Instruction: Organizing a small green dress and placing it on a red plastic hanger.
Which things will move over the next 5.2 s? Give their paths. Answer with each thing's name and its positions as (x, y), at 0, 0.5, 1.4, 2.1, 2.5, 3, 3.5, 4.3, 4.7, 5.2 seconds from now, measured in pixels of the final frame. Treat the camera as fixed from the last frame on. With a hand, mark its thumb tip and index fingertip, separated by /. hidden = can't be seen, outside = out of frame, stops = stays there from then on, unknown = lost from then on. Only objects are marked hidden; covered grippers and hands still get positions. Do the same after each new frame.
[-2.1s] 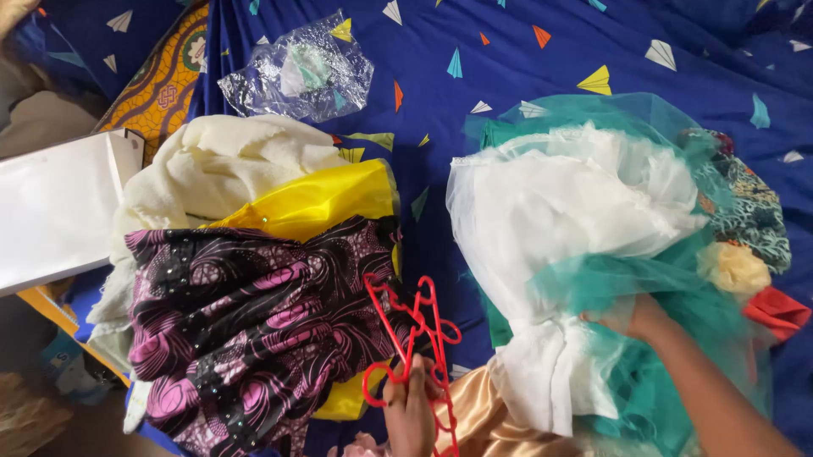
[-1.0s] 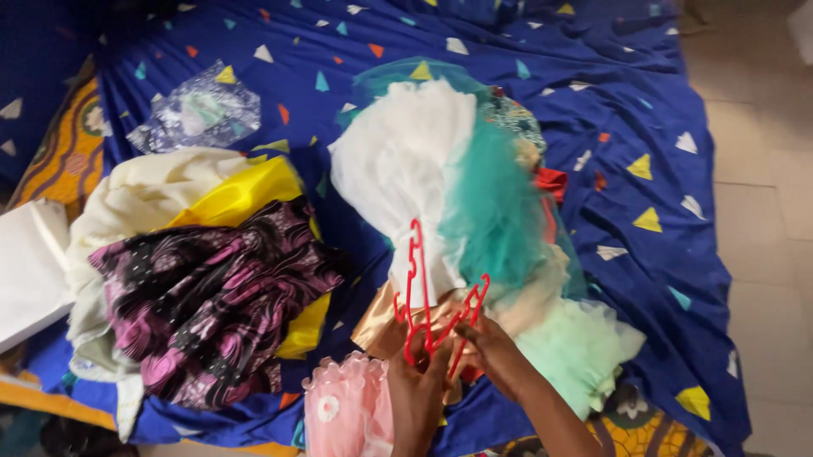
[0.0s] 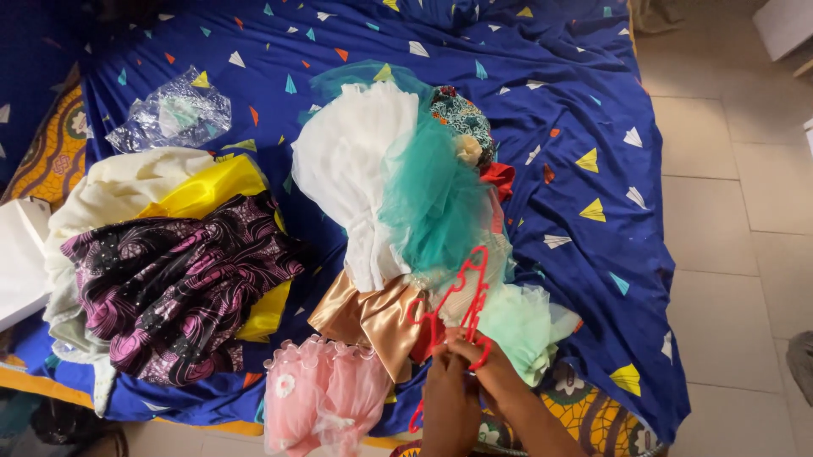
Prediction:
green tulle dress with patterned bodice: (434, 178) (434, 178) (436, 178) (260, 198) (233, 200) (238, 192) (248, 209) (271, 168) (272, 233) (271, 236)
white tulle dress: (356, 171) (356, 171) (347, 153) (122, 191) hidden hidden hidden hidden hidden hidden
red plastic hanger: (460, 298) (573, 284) (596, 252) (566, 267) (534, 273) (547, 271) (547, 279) (565, 281) (570, 289) (555, 289)
red plastic hanger: (451, 336) (557, 323) (627, 312) (593, 325) (561, 328) (577, 329) (574, 335) (588, 339) (584, 327) (583, 317)
left hand: (472, 380)/(464, 343) (482, 380)/(472, 361) (396, 188)/(392, 181) (29, 132)/(20, 135) (193, 183)/(147, 182) (257, 172)/(195, 156) (175, 203)/(162, 206) (27, 71)/(92, 33) (189, 253)/(196, 228) (176, 271)/(183, 265)
right hand: (452, 340)/(445, 334) (557, 315)/(557, 310) (643, 290)/(635, 289) (610, 309)/(600, 301) (573, 313)/(567, 307) (592, 315)/(583, 308) (588, 317)/(579, 311) (606, 320)/(596, 315) (599, 324)/(599, 314) (583, 320)/(595, 300)

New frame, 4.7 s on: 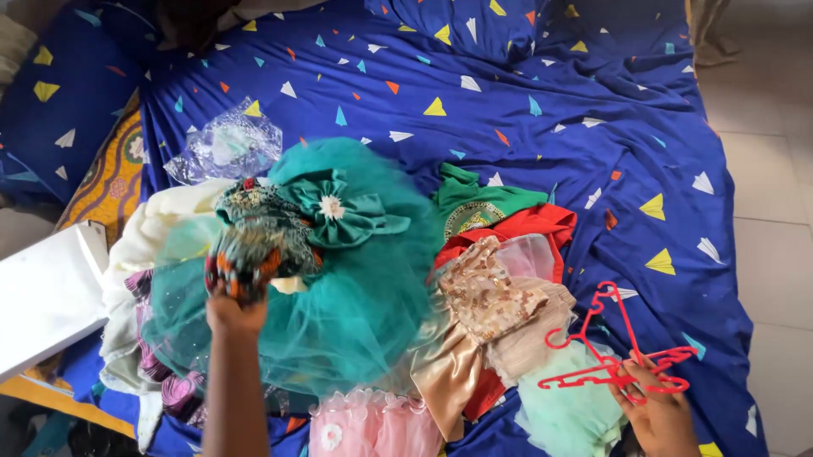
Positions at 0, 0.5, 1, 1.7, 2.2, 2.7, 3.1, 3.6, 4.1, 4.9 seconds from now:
green tulle dress with patterned bodice: (299, 260) (298, 263) (297, 263) (300, 256) (298, 258) (325, 259) (358, 277) (360, 284) (344, 299) (391, 321)
red plastic hanger: (600, 330) (582, 330) (595, 335) (580, 229) (514, 240) (514, 240) (514, 240) (514, 240) (514, 240) hidden
red plastic hanger: (616, 372) (615, 361) (642, 349) (564, 258) (551, 295) (559, 293) (566, 345) (583, 375) stops
left hand: (221, 279)/(228, 255) (208, 295)/(215, 290) (242, 304)/(242, 290) (246, 297)/(249, 284) (256, 303)/(257, 298) (345, 305)/(348, 284) (401, 381)/(396, 313) (432, 376)/(403, 316) (407, 227)/(366, 208) (295, 142)/(299, 161)
right hand: (633, 369)/(633, 358) (615, 364)/(628, 343) (627, 360)/(630, 344) (570, 276)/(569, 257) (546, 293)/(541, 291) (557, 320)/(551, 312) (574, 377)/(581, 346) (465, 334)/(449, 346) (452, 390)/(437, 352) (554, 298)/(548, 267)

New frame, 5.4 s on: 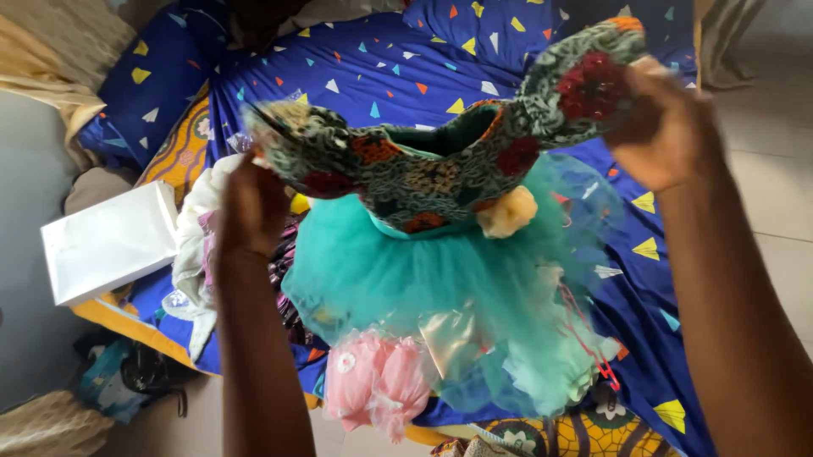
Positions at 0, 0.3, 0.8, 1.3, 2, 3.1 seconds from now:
green tulle dress with patterned bodice: (438, 241) (449, 240) (452, 280) (473, 280) (453, 271) (433, 259)
left hand: (255, 149)/(271, 156) (265, 147)/(276, 137) (300, 246)/(295, 272) (465, 237)/(447, 226) (439, 169)/(415, 184) (361, 175)/(364, 208)
right hand: (642, 72)/(639, 73) (614, 69)/(588, 38) (544, 142)/(537, 131) (522, 150)/(514, 142) (573, 305)/(565, 311) unknown

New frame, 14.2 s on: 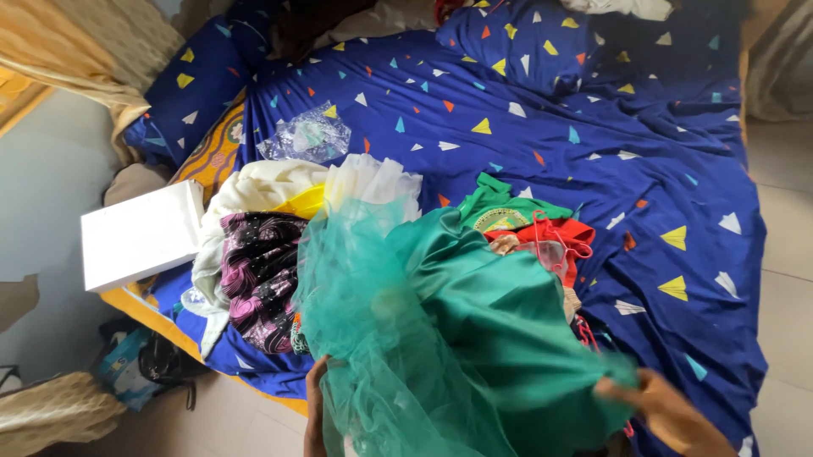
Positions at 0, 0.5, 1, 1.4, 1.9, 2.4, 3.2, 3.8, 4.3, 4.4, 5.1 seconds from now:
green tulle dress with patterned bodice: (438, 336) (442, 335) (434, 328) (426, 337) (434, 331) (442, 333) (434, 328) (443, 333) (454, 323) (465, 324) (479, 324)
left hand: (318, 359)/(332, 355) (325, 353)/(342, 351) (348, 357)/(359, 341) (342, 357)/(350, 350) (335, 357)/(352, 351) (342, 351)/(355, 348) (340, 348)/(358, 346) (364, 339)/(368, 345) (371, 338)/(361, 356) (373, 337)/(365, 351) (383, 333)/(374, 347)

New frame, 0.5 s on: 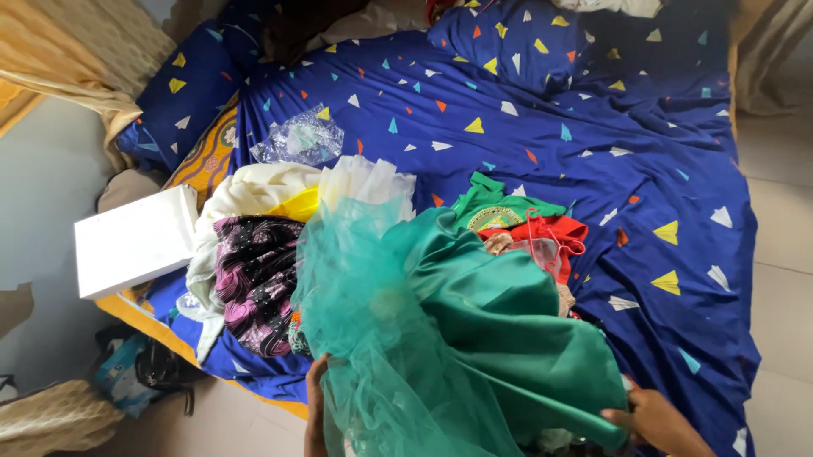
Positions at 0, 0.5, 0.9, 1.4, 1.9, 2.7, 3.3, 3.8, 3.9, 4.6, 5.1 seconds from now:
green tulle dress with patterned bodice: (438, 336) (428, 330) (422, 339) (429, 333) (437, 335) (429, 331) (438, 335) (448, 325) (460, 325) (473, 325) (466, 325)
left hand: (321, 357)/(338, 356) (343, 361)/(354, 345) (338, 361)/(346, 354) (331, 362)/(347, 355) (337, 355)/(350, 352) (335, 352)/(353, 350) (359, 343)/(363, 349) (365, 341)/(356, 360) (367, 340)/(360, 355) (378, 337)/(369, 350) (376, 340)/(354, 362)

